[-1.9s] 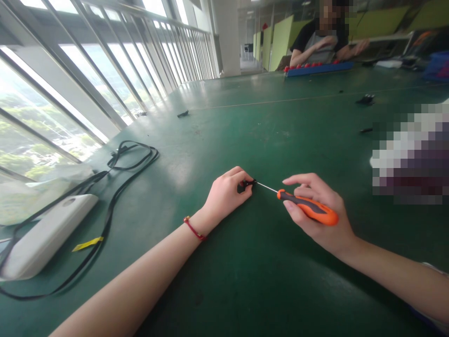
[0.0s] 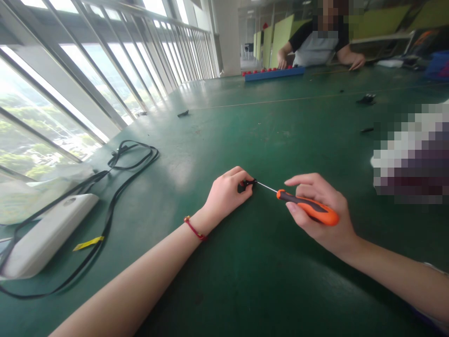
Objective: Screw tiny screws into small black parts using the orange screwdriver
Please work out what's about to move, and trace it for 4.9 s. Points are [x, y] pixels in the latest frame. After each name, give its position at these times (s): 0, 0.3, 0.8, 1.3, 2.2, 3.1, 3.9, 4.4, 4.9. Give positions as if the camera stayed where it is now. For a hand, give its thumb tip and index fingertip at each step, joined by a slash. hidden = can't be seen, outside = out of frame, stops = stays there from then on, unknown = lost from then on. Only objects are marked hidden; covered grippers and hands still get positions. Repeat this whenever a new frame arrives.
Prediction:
orange and black screwdriver: [302, 203] [302, 203] [302, 201] [302, 202] [296, 195] [300, 195] [303, 201] [301, 193] [303, 193]
right hand: [287, 203]/[289, 189] [288, 203]/[291, 182] [288, 200]/[288, 190] [288, 202]/[289, 188] [284, 195]/[281, 195] [289, 197]/[285, 192] [292, 201]/[289, 200] [290, 199]/[293, 182] [291, 199]/[295, 179]

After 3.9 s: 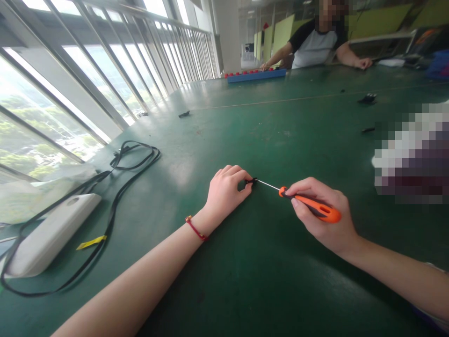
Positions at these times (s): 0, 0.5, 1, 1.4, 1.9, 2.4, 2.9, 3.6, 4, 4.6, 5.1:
right hand: [292, 201]/[289, 200] [290, 198]/[294, 182] [292, 198]/[296, 179] [288, 203]/[293, 178] [287, 201]/[289, 189] [289, 201]/[295, 179] [287, 201]/[287, 187] [287, 202]/[286, 193] [290, 199]/[285, 196] [289, 198]/[284, 197] [290, 202]/[285, 201]

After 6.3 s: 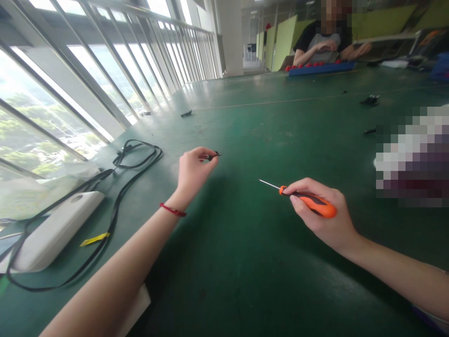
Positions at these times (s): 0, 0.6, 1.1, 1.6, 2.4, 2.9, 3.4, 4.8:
small black plastic part: [213, 154] [162, 165] [160, 164] [161, 164] [247, 171] [248, 180] stops
left hand: [215, 159]/[216, 158] [162, 165]/[159, 163] [158, 165]/[155, 163] [160, 166]/[156, 164] [242, 174]/[245, 173] [247, 183]/[251, 181] [249, 184]/[253, 182] [248, 185]/[256, 183]
right hand: [293, 199]/[287, 199] [290, 201]/[285, 201] [290, 203]/[284, 203] [290, 204]/[283, 203] [292, 198]/[289, 188] [293, 199]/[291, 197] [293, 198]/[291, 197] [292, 198]/[293, 192]

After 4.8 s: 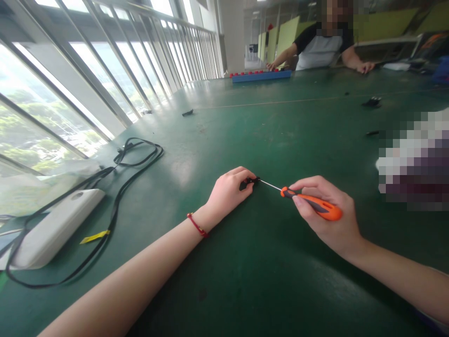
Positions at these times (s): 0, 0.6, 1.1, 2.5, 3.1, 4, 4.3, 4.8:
orange and black screwdriver: [305, 200] [309, 192] [308, 201] [306, 196] [307, 201] stops
right hand: [293, 198]/[295, 192] [298, 197]/[300, 182] [294, 199]/[296, 188] [294, 199]/[295, 187] [294, 200]/[299, 180] [293, 199]/[294, 191] [295, 201]/[301, 178] [294, 200]/[295, 187]

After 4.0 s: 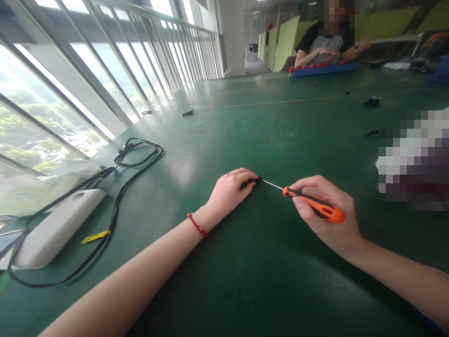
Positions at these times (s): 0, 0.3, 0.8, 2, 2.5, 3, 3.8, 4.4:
left hand: [254, 182]/[259, 181] [254, 183]/[260, 181] [254, 183]/[260, 181] [248, 181]/[251, 175] [250, 181]/[254, 179] [251, 183]/[257, 182] [252, 183]/[257, 183] [253, 186]/[258, 185]
right hand: [293, 199]/[294, 191] [295, 201]/[301, 177] [294, 200]/[295, 187] [289, 200]/[286, 196] [292, 200]/[288, 197] [293, 198]/[292, 190] [295, 200]/[299, 184] [304, 195]/[306, 183]

